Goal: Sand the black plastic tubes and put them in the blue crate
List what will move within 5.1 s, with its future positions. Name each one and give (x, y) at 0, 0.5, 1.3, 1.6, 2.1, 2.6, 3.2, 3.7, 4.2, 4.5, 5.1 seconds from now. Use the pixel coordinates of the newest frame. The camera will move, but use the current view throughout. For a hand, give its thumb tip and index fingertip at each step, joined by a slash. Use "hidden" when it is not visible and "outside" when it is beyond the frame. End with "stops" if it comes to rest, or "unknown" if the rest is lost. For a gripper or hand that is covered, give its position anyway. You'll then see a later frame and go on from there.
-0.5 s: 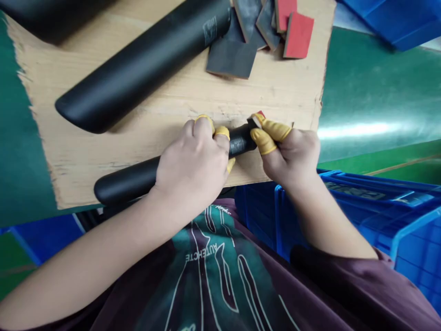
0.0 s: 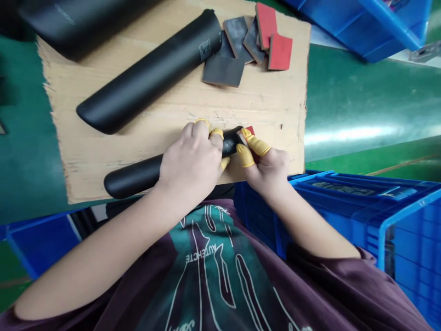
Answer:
black plastic tube: (175, 165) (177, 163) (177, 163) (177, 160) (180, 162) (173, 158) (175, 156) (179, 157) (178, 156) (178, 157) (178, 160)
red sanding pad: (247, 134) (240, 137) (228, 141) (226, 135) (232, 147) (237, 124) (231, 124) (223, 144) (251, 128) (253, 125) (248, 129)
left hand: (214, 159)/(213, 144) (206, 163)/(201, 149) (203, 163)/(201, 149) (205, 163)/(199, 149) (205, 161)/(199, 147) (204, 158)/(199, 143) (199, 158)/(197, 143) (198, 158)/(196, 144) (198, 157)/(197, 144) (198, 159)/(198, 144) (202, 161)/(201, 150)
right hand: (246, 148)/(241, 133) (234, 154)/(227, 138) (231, 155)/(221, 138) (230, 153)/(217, 136) (232, 154)/(222, 134) (228, 149)/(218, 130) (227, 150)/(217, 131) (227, 149)/(217, 128) (232, 149)/(226, 126) (234, 147)/(226, 126) (233, 152)/(227, 133)

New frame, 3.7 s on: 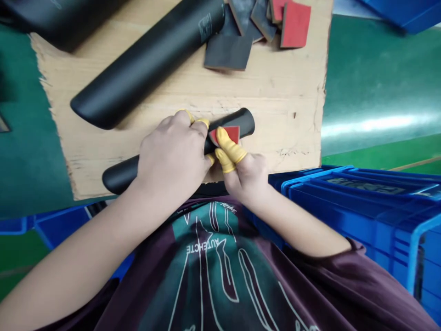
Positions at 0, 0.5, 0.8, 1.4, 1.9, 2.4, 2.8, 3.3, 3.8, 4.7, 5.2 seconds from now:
red sanding pad: (226, 136) (258, 116) (261, 112) (255, 117) (240, 118) (233, 138) (236, 113) (230, 135) (245, 122) (224, 136) (248, 116)
left hand: (200, 152)/(198, 137) (200, 151)/(199, 137) (199, 153)/(200, 137) (204, 155)/(203, 143) (206, 155)/(205, 143) (205, 153)/(204, 142) (204, 153)/(205, 143) (205, 152)/(204, 145) (205, 153)/(204, 137) (204, 152)/(205, 140) (62, 181)/(87, 158)
right hand: (230, 142)/(219, 118) (236, 141)/(229, 115) (238, 139)/(230, 115) (237, 145)/(231, 123) (234, 147)/(225, 126) (234, 147)/(224, 125) (233, 140)/(221, 121) (232, 143)/(222, 124) (239, 141)/(227, 124) (230, 145)/(218, 127) (238, 137)/(235, 112)

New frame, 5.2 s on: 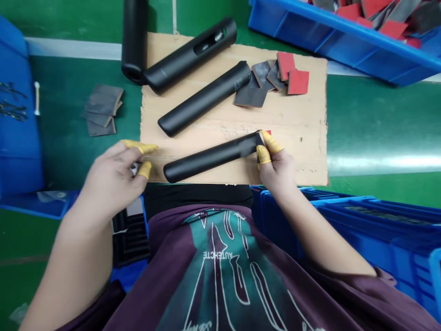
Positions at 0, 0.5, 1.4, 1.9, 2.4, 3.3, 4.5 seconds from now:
black plastic tube: (214, 156) (216, 165) (230, 166) (239, 159) stops
red sanding pad: (265, 136) (269, 136) (269, 130) (228, 158) (216, 171) (248, 145) (287, 124)
left hand: (152, 160)/(163, 150) (182, 193)/(188, 184) (199, 198)/(202, 194) (205, 193)/(210, 186) (197, 187)/(212, 168) (193, 185)/(206, 168) (208, 188)/(205, 190)
right hand: (256, 149)/(256, 133) (257, 150)/(252, 134) (251, 146)/(246, 132) (225, 175)/(217, 158) (228, 176)/(219, 161) (246, 158)/(238, 145) (281, 135)/(279, 119)

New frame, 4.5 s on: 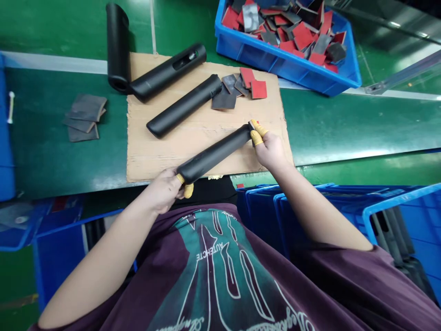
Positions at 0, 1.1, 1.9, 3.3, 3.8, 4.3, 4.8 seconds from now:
red sanding pad: (254, 125) (254, 125) (241, 130) (214, 159) (236, 135) (206, 178) (233, 139)
left hand: (191, 179)/(189, 181) (192, 188)/(195, 183) (184, 183)/(193, 173) (192, 186)/(196, 181) (189, 190)/(193, 185) (184, 188)/(188, 180) (179, 183)/(186, 179)
right hand: (249, 134)/(247, 122) (244, 142)/(236, 132) (232, 148)/(224, 139) (215, 169)/(209, 154) (225, 159)/(214, 147) (216, 175)/(206, 166) (223, 164)/(213, 154)

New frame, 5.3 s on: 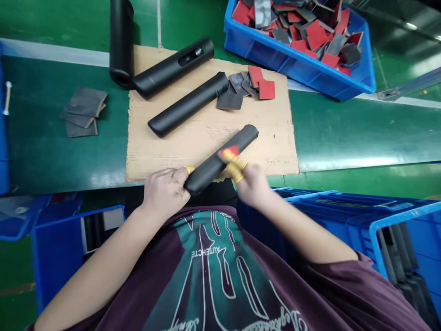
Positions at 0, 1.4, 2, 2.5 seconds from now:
black plastic tube: (220, 161) (212, 158) (211, 149) (216, 161)
red sanding pad: (229, 154) (247, 121) (259, 123) (227, 173)
left hand: (177, 185)/(184, 182) (187, 194)/(195, 182) (191, 172)/(190, 184) (212, 178)/(210, 157)
right hand: (234, 159)/(225, 147) (237, 136)/(230, 127) (250, 132)/(257, 105) (215, 178)/(203, 147)

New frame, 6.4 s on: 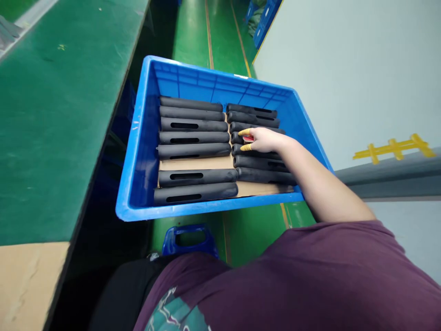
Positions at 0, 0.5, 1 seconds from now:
red sanding pad: (248, 139) (247, 137) (202, 161)
right hand: (242, 149)/(238, 135) (241, 146)/(237, 132) (177, 180)/(169, 143)

